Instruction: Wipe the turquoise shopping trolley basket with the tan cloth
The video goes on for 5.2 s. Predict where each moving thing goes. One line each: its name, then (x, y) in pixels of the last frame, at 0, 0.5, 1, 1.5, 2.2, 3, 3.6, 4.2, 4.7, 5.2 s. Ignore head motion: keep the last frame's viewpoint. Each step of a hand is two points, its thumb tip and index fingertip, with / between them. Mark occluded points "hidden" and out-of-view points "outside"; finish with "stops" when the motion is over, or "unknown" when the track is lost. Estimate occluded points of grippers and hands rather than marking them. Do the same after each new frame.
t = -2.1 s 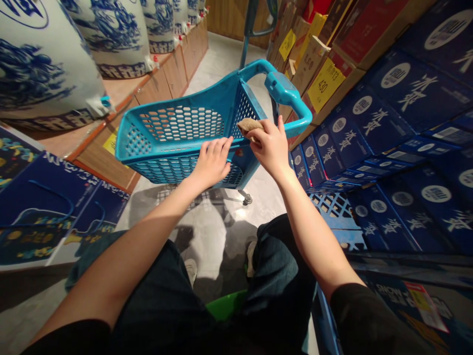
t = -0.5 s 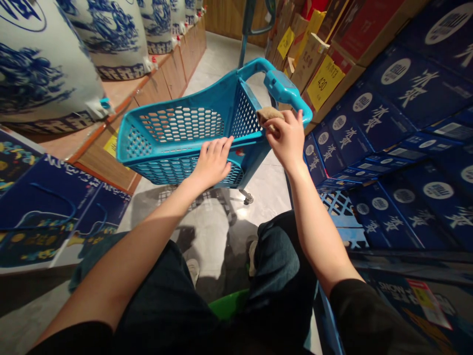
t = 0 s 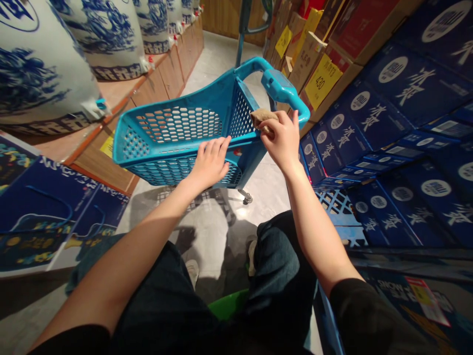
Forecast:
tan cloth: (263, 118) (265, 118) (267, 116) (262, 117) (275, 113) (278, 112) (274, 114) (269, 115) (276, 112) (271, 116)
right hand: (265, 134)/(257, 130) (266, 133)/(258, 130) (269, 132)/(260, 128) (264, 134)/(256, 131) (273, 131)/(266, 126) (275, 129)/(268, 123) (274, 131)/(266, 126) (270, 133)/(261, 128) (276, 129)/(269, 124) (269, 133)/(261, 128)

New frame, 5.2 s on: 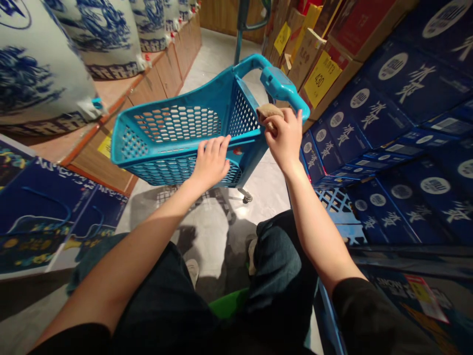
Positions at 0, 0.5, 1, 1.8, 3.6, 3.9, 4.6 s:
turquoise shopping trolley: (205, 128) (206, 128) (207, 127) (206, 126) (202, 130) (204, 130) (216, 126)
tan cloth: (269, 114) (279, 108) (277, 109) (272, 113) (255, 126) (250, 129) (260, 123)
left hand: (226, 160)/(228, 137) (231, 158)/(231, 131) (248, 153)/(248, 127) (231, 149)/(236, 134) (199, 137)/(206, 142) (192, 132)/(191, 142) (233, 149)/(233, 143)
right hand: (267, 132)/(259, 126) (277, 124)/(270, 118) (273, 126)/(267, 121) (271, 132)/(265, 125) (257, 142)/(251, 138) (251, 146)/(244, 144) (255, 141)/(249, 137)

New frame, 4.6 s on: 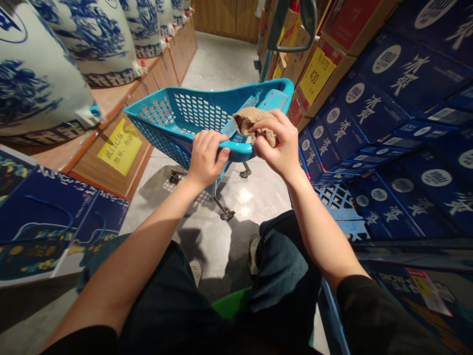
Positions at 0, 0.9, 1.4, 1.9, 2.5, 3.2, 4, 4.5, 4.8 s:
turquoise shopping trolley: (210, 128) (215, 132) (227, 133) (231, 131) (218, 134) (210, 136) stops
tan cloth: (253, 123) (233, 120) (245, 113) (239, 115) (252, 109) (228, 119) (237, 114) (228, 118) (250, 110)
left hand: (228, 150)/(228, 144) (181, 120)/(191, 140) (197, 132)/(200, 145) (223, 139)/(224, 136) (180, 144)/(182, 133) (183, 149)/(183, 129) (187, 149)/(187, 137) (185, 146)/(185, 129) (188, 147)/(187, 128)
right hand: (249, 141)/(243, 138) (235, 141)/(225, 137) (248, 133)/(241, 127) (244, 135)/(235, 130) (248, 130)/(241, 124) (238, 139)/(227, 133) (242, 138)/(230, 131) (238, 140)/(225, 133) (249, 132)/(239, 125)

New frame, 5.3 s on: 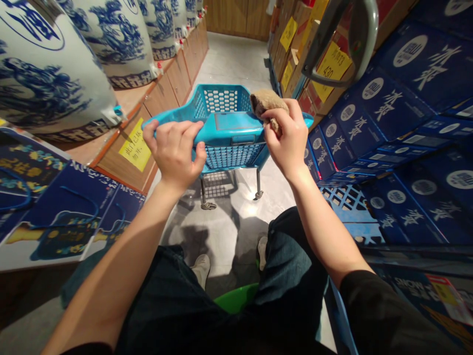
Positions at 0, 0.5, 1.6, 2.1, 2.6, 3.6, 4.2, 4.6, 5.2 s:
tan cloth: (268, 105) (266, 105) (248, 111) (240, 113) (241, 112) (234, 113) (254, 103) (243, 104) (263, 98)
left hand: (200, 143)/(201, 124) (202, 144)/(202, 124) (201, 143)/(201, 124) (201, 144)/(200, 124) (202, 143)/(203, 124) (204, 144)/(203, 125) (208, 144)/(209, 124) stops
right hand: (264, 128)/(255, 120) (263, 128)/(255, 120) (252, 135)/(241, 127) (244, 136)/(236, 129) (249, 135)/(236, 126) (241, 136)/(230, 127) (250, 129)/(238, 120) (242, 128)/(232, 120) (256, 120)/(248, 113)

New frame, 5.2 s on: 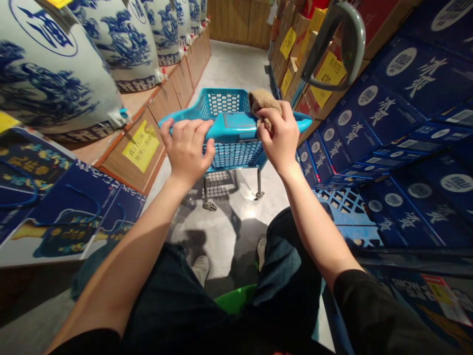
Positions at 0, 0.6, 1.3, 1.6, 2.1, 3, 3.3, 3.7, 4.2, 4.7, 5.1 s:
tan cloth: (264, 103) (251, 110) (256, 110) (242, 115) (245, 114) (255, 111) (259, 110) (235, 108) (232, 101) (237, 99) (238, 100)
right hand: (257, 124)/(250, 117) (251, 130)/(242, 123) (254, 131)/(245, 124) (246, 137)/(237, 129) (249, 138)/(238, 128) (253, 135)/(242, 125) (256, 131)/(245, 124) (240, 130)/(231, 124) (236, 118)/(229, 116) (239, 115)/(232, 115) (241, 117)/(234, 116)

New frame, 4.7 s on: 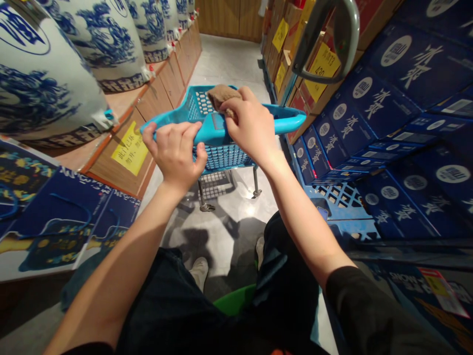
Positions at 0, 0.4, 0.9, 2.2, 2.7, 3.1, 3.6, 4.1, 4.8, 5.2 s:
tan cloth: (224, 97) (225, 97) (219, 104) (225, 110) (229, 108) (228, 103) (246, 100) (234, 103) (214, 109) (230, 103)
right hand: (227, 113)/(221, 113) (230, 115)/(223, 114) (225, 126)/(214, 122) (220, 139)/(211, 123) (224, 134)/(216, 122) (222, 129)/(215, 119) (239, 118)/(233, 114) (230, 121)/(224, 117) (215, 129)/(209, 125) (226, 122)/(220, 120)

